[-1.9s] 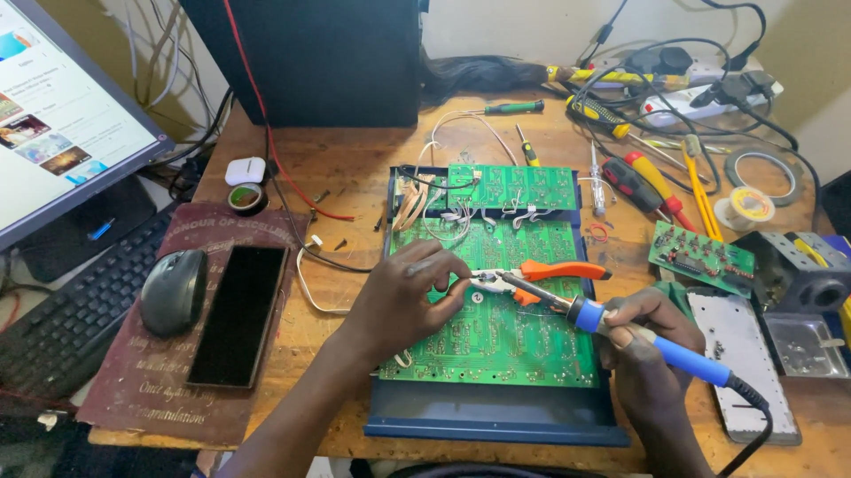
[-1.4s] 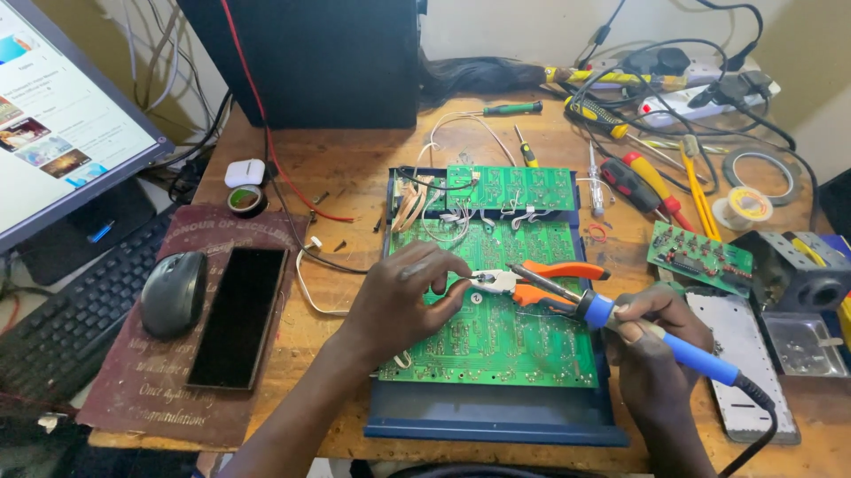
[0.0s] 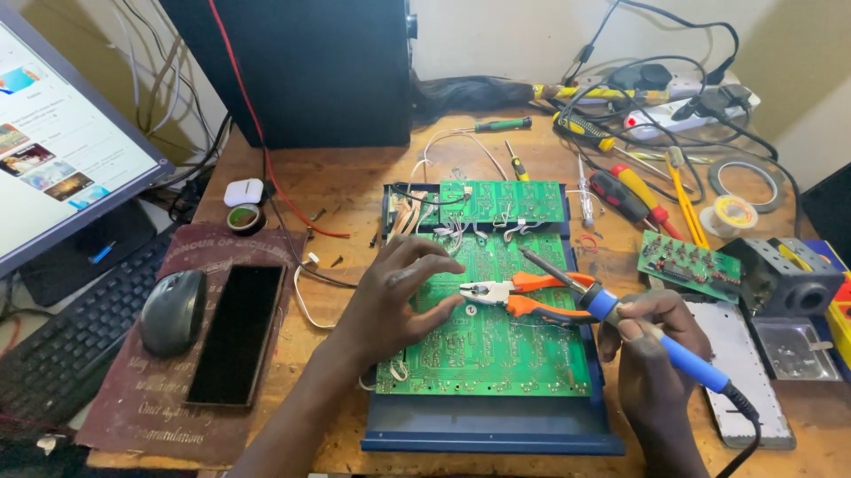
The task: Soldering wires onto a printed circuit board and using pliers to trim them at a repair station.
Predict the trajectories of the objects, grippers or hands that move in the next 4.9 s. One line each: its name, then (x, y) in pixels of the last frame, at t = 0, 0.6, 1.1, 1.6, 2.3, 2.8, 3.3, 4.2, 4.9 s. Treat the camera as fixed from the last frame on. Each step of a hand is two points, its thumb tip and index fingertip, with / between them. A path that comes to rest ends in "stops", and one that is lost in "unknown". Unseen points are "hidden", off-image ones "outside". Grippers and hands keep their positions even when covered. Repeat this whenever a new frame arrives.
blue-handled soldering iron: (621, 319) (629, 322) (631, 322) (650, 319) (618, 307) (714, 294) outside outside outside
left hand: (462, 302)/(461, 271) (479, 298)/(480, 277) (464, 297)/(465, 282) (458, 298)/(457, 285) (457, 296)/(458, 293) (460, 298)/(458, 285) (474, 305)/(478, 282) (477, 308)/(482, 275) (474, 308)/(480, 276)
right hand: (625, 327)/(619, 317) (629, 327)/(624, 318) (631, 325)/(625, 317) (652, 324)/(647, 316) (605, 318)/(616, 302) (701, 302)/(719, 286) outside (846, 352)/(825, 333) (670, 280)/(683, 223)

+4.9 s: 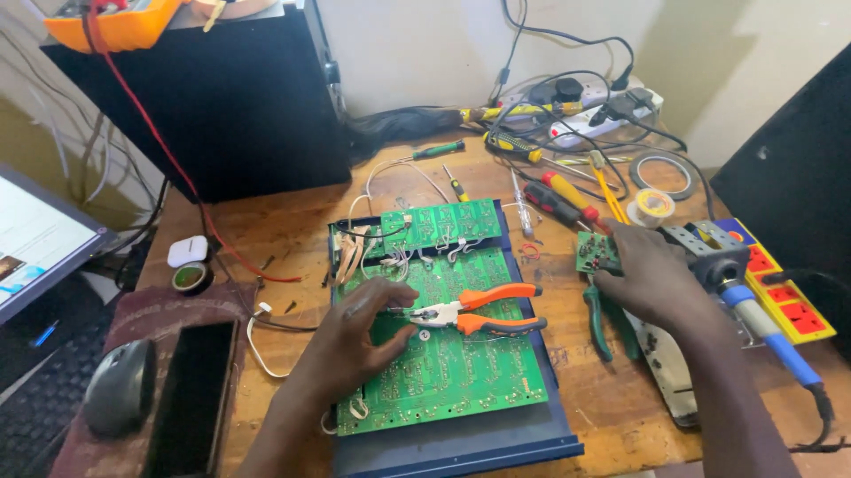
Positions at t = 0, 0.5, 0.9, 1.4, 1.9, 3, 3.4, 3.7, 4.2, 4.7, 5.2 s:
small green circuit board: (605, 256) (599, 237) (480, 272) (386, 279) (339, 276) (423, 337) (424, 344) stops
green-handled needle-nose pliers: (601, 308) (601, 308) (601, 308) (601, 308) (601, 308) (601, 308) (601, 308) (601, 308) (601, 308) (588, 299) (558, 308)
tiny black electronic component: (425, 315) (425, 315) (425, 315) (422, 315) (419, 315) (472, 249) (461, 254) (475, 249) (457, 247) (474, 269) hidden
left hand: (415, 333)/(415, 301) (412, 333)/(410, 296) (405, 316)/(400, 274) (402, 291)/(393, 258) (340, 273)/(342, 256) (419, 337)/(436, 285) (429, 285)/(434, 259) (464, 259)/(471, 243) (438, 254)/(450, 253) (467, 269)/(462, 283) (466, 276)/(466, 283)
right hand: (596, 276)/(601, 222) (579, 254)/(605, 215) (470, 276)/(469, 220) (415, 280)/(409, 233) (415, 325)/(418, 315) (468, 262)/(467, 242) (452, 275)/(458, 250) (457, 270)/(469, 247) (549, 271)/(558, 246) (573, 311)/(590, 295) (560, 277)/(515, 259)

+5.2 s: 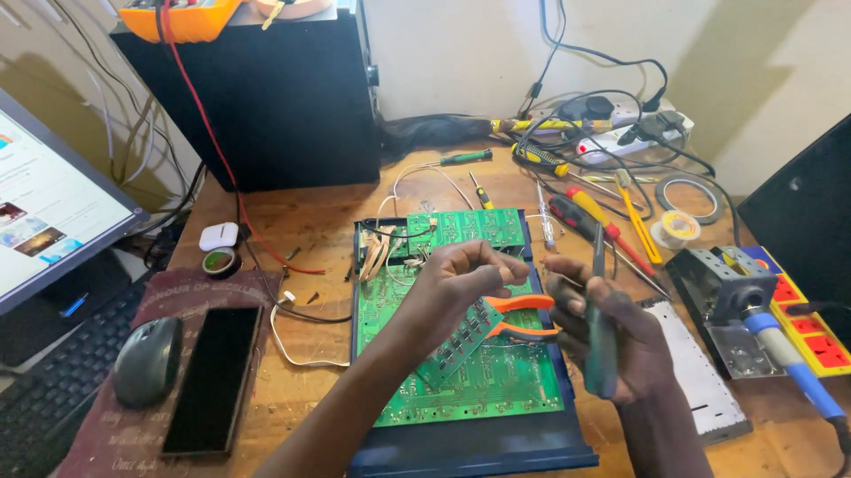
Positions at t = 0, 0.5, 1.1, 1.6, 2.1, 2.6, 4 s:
green-handled needle-nose pliers: (600, 315) (574, 307) (565, 311) (544, 315) (550, 312) (552, 311) (537, 280)
left hand: (505, 278)/(503, 285) (489, 270)/(486, 272) (484, 266)/(483, 275) (496, 268)/(491, 278) (512, 294)/(504, 302) (515, 300)/(486, 302) (510, 277)/(505, 283)
right hand: (597, 286)/(550, 267) (576, 294)/(528, 256) (553, 307)/(525, 257) (531, 309)/(507, 286) (528, 322)/(538, 306) (533, 333)/(539, 305) (519, 295)/(516, 301)

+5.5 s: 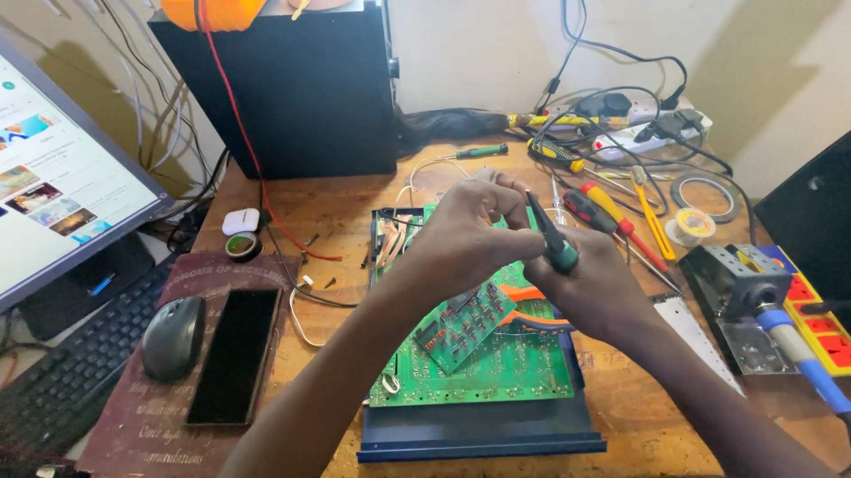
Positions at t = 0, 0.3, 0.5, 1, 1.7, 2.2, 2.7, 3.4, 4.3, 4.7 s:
green-handled needle-nose pliers: (558, 250) (557, 247) (558, 254) (557, 250) (548, 248) (552, 245) (570, 234) (599, 285) (596, 299) (596, 299)
tiny black electronic component: hidden hidden hidden hidden hidden hidden hidden (514, 240) (504, 258) (514, 262)
left hand: (546, 247)/(528, 248) (542, 241)/(528, 245) (546, 242)/(528, 247) (550, 242)/(528, 247) (543, 233)/(524, 238) (540, 241)/(525, 242) (525, 232)/(509, 238) (507, 242)/(509, 239) (497, 259)/(506, 251) (507, 258)/(513, 247)
right hand: (534, 258)/(531, 266) (531, 264)/(526, 268) (519, 282)/(502, 270) (522, 266)/(508, 269) (512, 259)/(502, 253) (514, 256)/(505, 257) (526, 248)/(528, 259) (594, 295)/(607, 276) (499, 272)/(511, 251) (517, 265)/(524, 253)

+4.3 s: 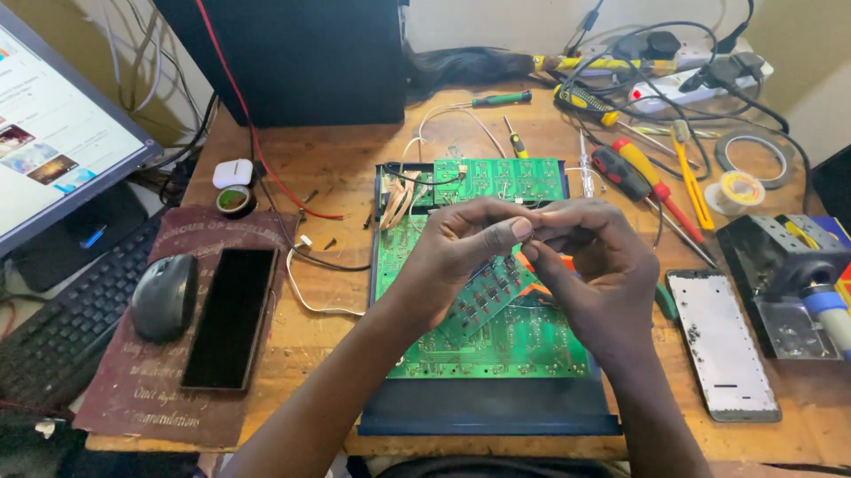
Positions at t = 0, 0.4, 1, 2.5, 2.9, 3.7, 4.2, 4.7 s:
small green circuit board: (481, 295) (481, 295) (481, 295) (481, 295) (481, 295) (481, 295) (489, 278) (481, 286)
tiny black electronic component: (533, 230) (544, 234) (544, 244) (544, 251) (538, 251) (555, 253) (560, 270) hidden
left hand: (525, 231)/(535, 220) (538, 230)/(544, 216) (528, 235)/(517, 214) (523, 238)/(518, 206) (531, 236)/(530, 222) (529, 236)/(538, 229) (513, 296)/(507, 225) (512, 270)/(514, 214)
right hand: (526, 246)/(543, 221) (547, 237)/(555, 223) (553, 240)/(557, 233) (545, 255)/(554, 235) (538, 260)/(551, 243) (565, 255)/(571, 239) (562, 275)/(567, 255) (557, 273)/(564, 244)

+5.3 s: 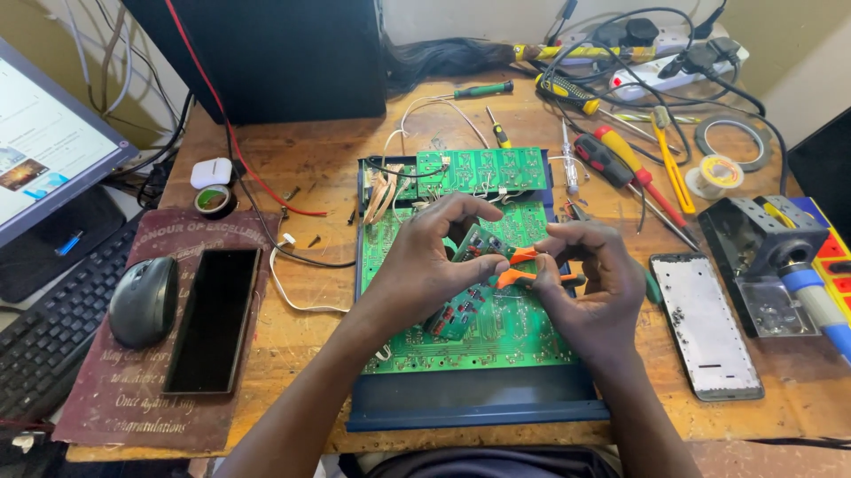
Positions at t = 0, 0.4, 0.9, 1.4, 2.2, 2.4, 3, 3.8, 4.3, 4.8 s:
small green circuit board: (467, 284) (465, 284) (476, 287) (476, 295) (475, 300) (476, 296) (467, 291) stops
left hand: (509, 264)/(500, 212) (509, 262)/(500, 210) (499, 262)/(498, 235) (500, 251)/(500, 251) (505, 251)/(500, 251) (501, 246)/(500, 244) (481, 269)/(485, 222) (485, 265)/(490, 226) stops

